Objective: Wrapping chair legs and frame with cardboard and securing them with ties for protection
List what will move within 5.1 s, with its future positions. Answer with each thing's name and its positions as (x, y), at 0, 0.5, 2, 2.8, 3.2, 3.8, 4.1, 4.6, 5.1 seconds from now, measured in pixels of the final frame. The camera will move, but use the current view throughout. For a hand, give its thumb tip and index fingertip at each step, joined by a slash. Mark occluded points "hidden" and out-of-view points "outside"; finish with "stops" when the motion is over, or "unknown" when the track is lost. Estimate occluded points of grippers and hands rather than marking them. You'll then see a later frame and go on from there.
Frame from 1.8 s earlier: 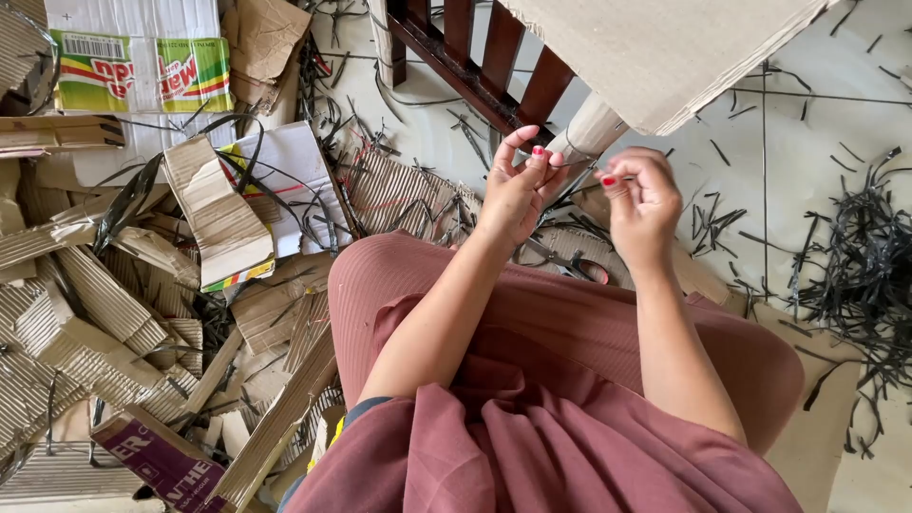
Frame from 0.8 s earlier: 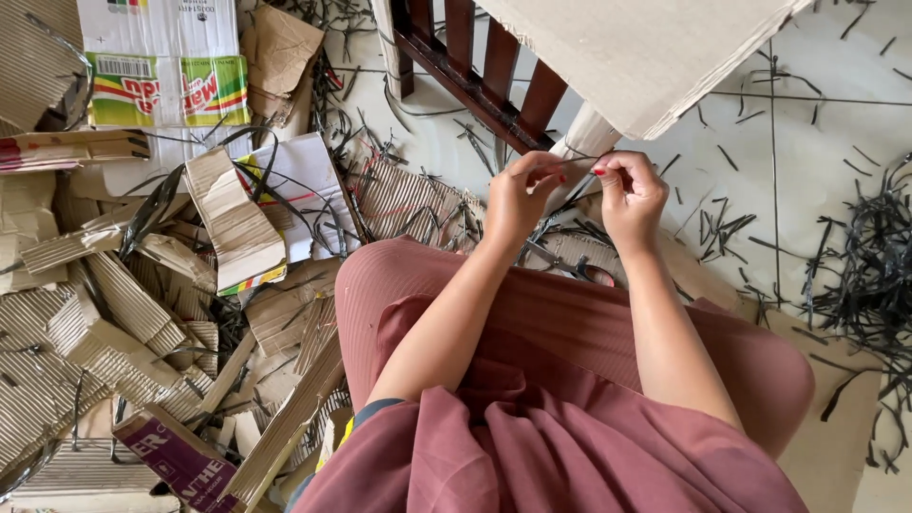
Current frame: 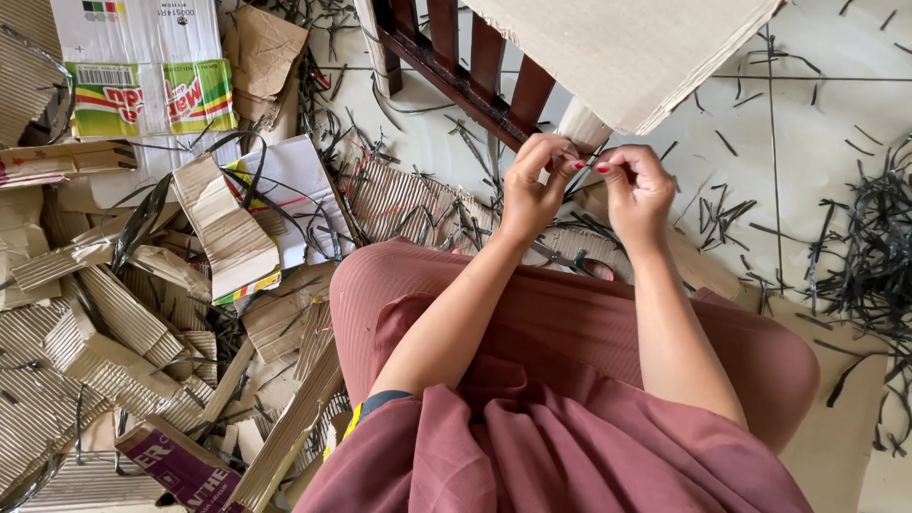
left hand: (584, 154)/(577, 159) (594, 148)/(597, 148) (573, 164)/(564, 156) (566, 158)/(535, 150) (553, 164)/(532, 170) (561, 190)/(554, 164) (584, 170)/(587, 178) (575, 181)/(581, 196) (556, 176)/(569, 189)
right hand: (599, 157)/(607, 167) (630, 145)/(633, 139) (596, 153)/(589, 155) (579, 163)/(578, 171) (611, 146)/(610, 161) (605, 170)/(607, 173) (567, 202)/(566, 199) (590, 247)/(589, 265) (593, 283)/(604, 268)

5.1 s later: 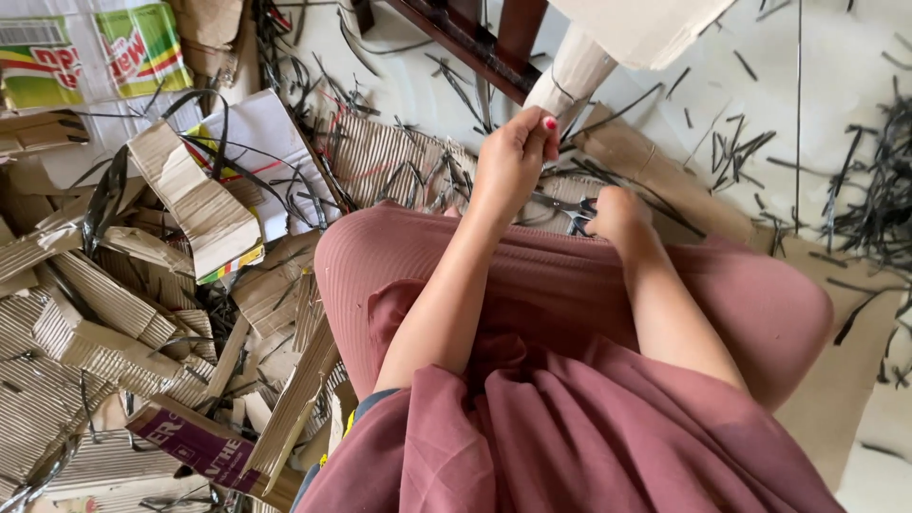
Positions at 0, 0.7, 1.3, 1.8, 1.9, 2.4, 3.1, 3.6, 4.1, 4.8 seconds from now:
black-handled scissors: (579, 211) (615, 186) (615, 183) (567, 224) stops
thin black plastic tie: (621, 110) (621, 110) (621, 110) (621, 110) (621, 110) (577, 117) (641, 211) (607, 241) (619, 199) (540, 148)
left hand: (544, 126)/(559, 140) (543, 144)/(549, 131) (516, 149)/(530, 147) (518, 181)/(530, 175) (518, 184)/(529, 178) (543, 222)/(543, 219) (594, 185)/(588, 172) (554, 139)/(550, 135) (515, 151)/(515, 134) (480, 123)/(478, 119)
right hand: (592, 233)/(602, 215) (629, 200)/(606, 200) (620, 217)/(629, 206) (594, 199)/(594, 193) (591, 167)/(594, 155) (570, 147)/(573, 122) (605, 177)/(600, 178) (607, 177)/(604, 168) (688, 153)/(688, 139) (603, 106)/(598, 101)

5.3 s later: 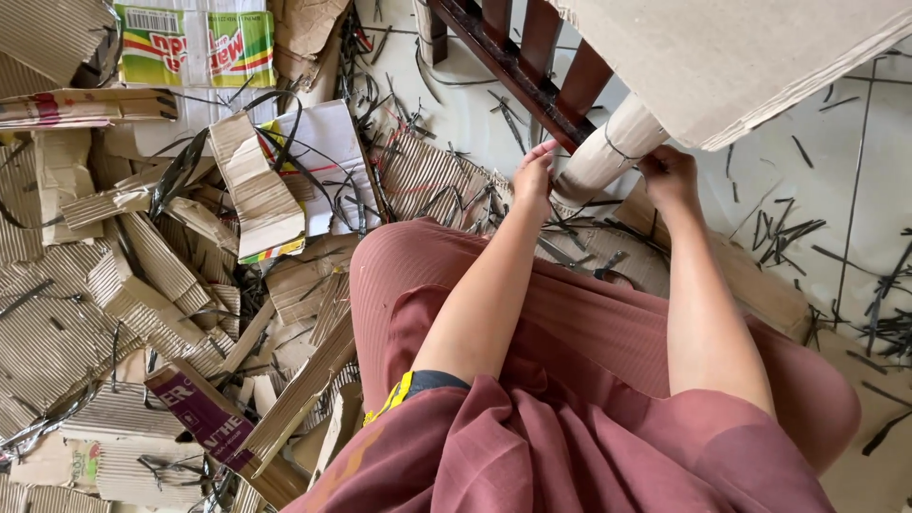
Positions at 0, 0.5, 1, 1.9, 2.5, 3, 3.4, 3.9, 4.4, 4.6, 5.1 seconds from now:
thin black plastic tie: (587, 200) (581, 197) (592, 179) (595, 180) (590, 185) (597, 188) (589, 175) (580, 177) (592, 187) (606, 193) (605, 189)
left hand: (551, 153)/(554, 138) (514, 150)/(508, 137) (558, 176)/(566, 174) (593, 186)/(610, 179) (598, 187)/(601, 184) (591, 191)/(590, 188) (586, 171)/(576, 166) (565, 174)/(558, 185) (578, 173)/(578, 182) (593, 183)/(591, 194) (582, 178)/(578, 187)
right hand: (643, 152)/(638, 158) (634, 164)/(635, 163) (615, 184)/(610, 182) (593, 200)/(596, 191) (595, 186)/(592, 185) (608, 185)/(598, 183) (605, 178)/(592, 185) (586, 191)/(582, 188) (610, 194)/(604, 200) (635, 189)/(630, 193) (654, 166)/(656, 173)

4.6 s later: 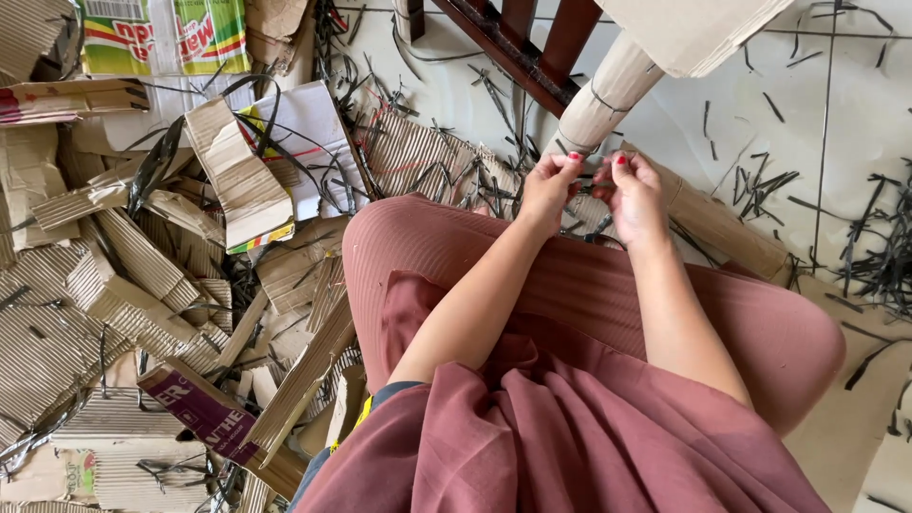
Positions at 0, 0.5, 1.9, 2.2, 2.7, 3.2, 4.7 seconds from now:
thin black plastic tie: (589, 161) (588, 158) (571, 147) (568, 151) (587, 145) (590, 157) (580, 148)
left hand: (575, 153)/(574, 164) (564, 149)/(561, 158) (528, 131)/(533, 137) (551, 160)/(538, 146) (581, 149)/(587, 145) (593, 145)/(589, 144) (572, 163)/(565, 143)
right hand: (617, 154)/(612, 159) (635, 131)/(638, 138) (588, 150)/(591, 153) (586, 148)/(589, 150) (587, 147)/(587, 149) (581, 165)/(583, 167) (587, 154)/(584, 152)

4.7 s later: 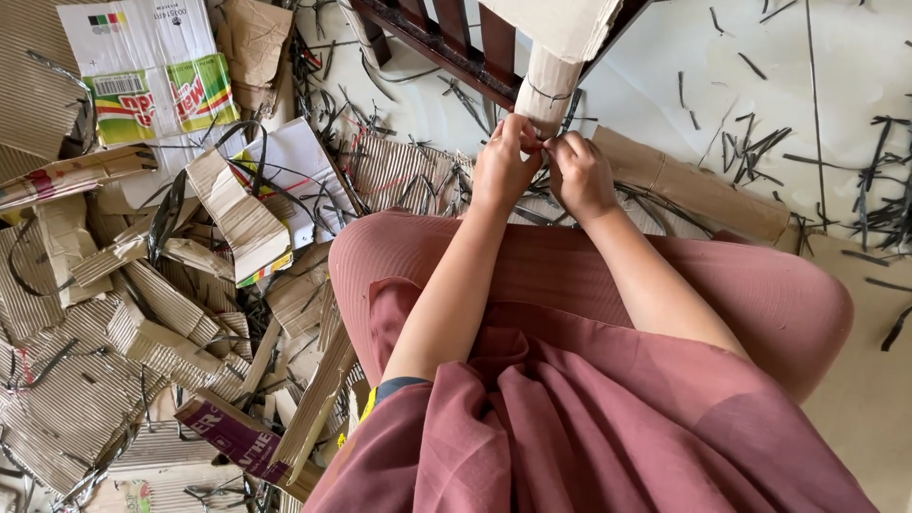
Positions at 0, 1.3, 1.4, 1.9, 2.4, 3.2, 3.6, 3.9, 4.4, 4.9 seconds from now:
black-handled scissors: (576, 223) (576, 223) (576, 223) (576, 223) (573, 218) (608, 200) (586, 187) (587, 193) (596, 215) (569, 219)
thin black plastic tie: (543, 140) (530, 138) (531, 136) (547, 128) (547, 117) (524, 146) (527, 147) (529, 147) (524, 129) (524, 129)
left hand: (539, 155)/(526, 138) (496, 133)/(486, 147) (495, 132)/(484, 147) (552, 146)/(553, 148) (547, 145)/(552, 146) (515, 173)/(533, 175) (526, 171)/(534, 166) (525, 177)/(537, 168) (530, 182)/(541, 179) (539, 212)/(543, 215)
right hand: (550, 144)/(548, 143) (557, 127)/(559, 134) (569, 123)/(567, 132) (582, 167)/(576, 159) (591, 220)/(599, 207) (634, 226)/(621, 223) (594, 203)/(607, 215) (597, 198)/(614, 223) (616, 228)/(623, 226) (585, 187)/(582, 184)

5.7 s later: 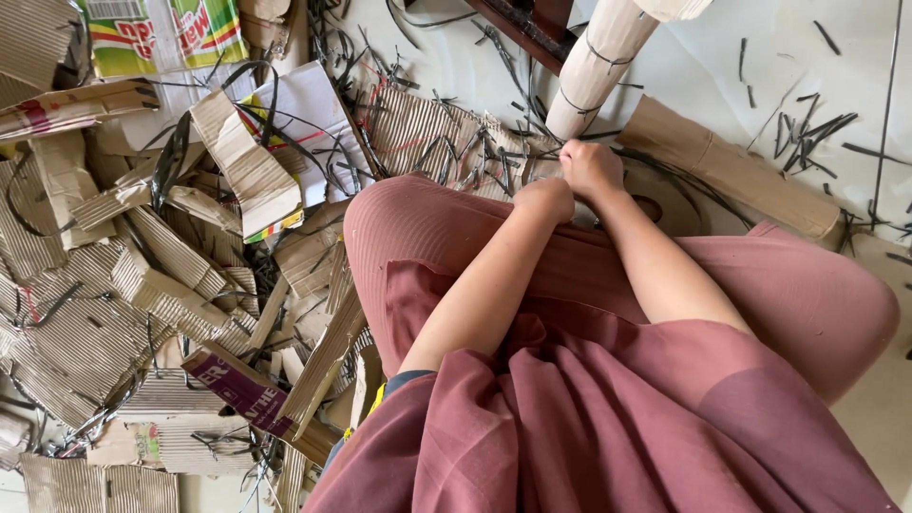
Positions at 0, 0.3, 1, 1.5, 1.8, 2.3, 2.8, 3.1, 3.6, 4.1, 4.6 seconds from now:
dark wooden chair wrapped in cardboard: (577, 31) (577, 31) (577, 31) (577, 31) (577, 31) (577, 31) outside outside outside outside outside
thin black plastic tie: (561, 151) (568, 162) (584, 160) (598, 153) (584, 147) (763, 65) outside outside outside outside outside
left hand: (563, 199)/(557, 203) (568, 160)/(555, 172) (571, 142)/(579, 149) (574, 160)/(569, 151) (557, 152)/(530, 121) (540, 109)/(494, 77) (592, 154)/(567, 91) (586, 148)/(571, 99) (550, 122)/(525, 86) (502, 63)/(476, 25) (450, 47)/(428, 12)
right hand: (562, 160)/(568, 161) (583, 187)/(576, 187) (574, 179)/(579, 166) (633, 162)/(629, 155) (587, 179)/(585, 175) (755, 110)/(744, 109) outside outside outside outside outside

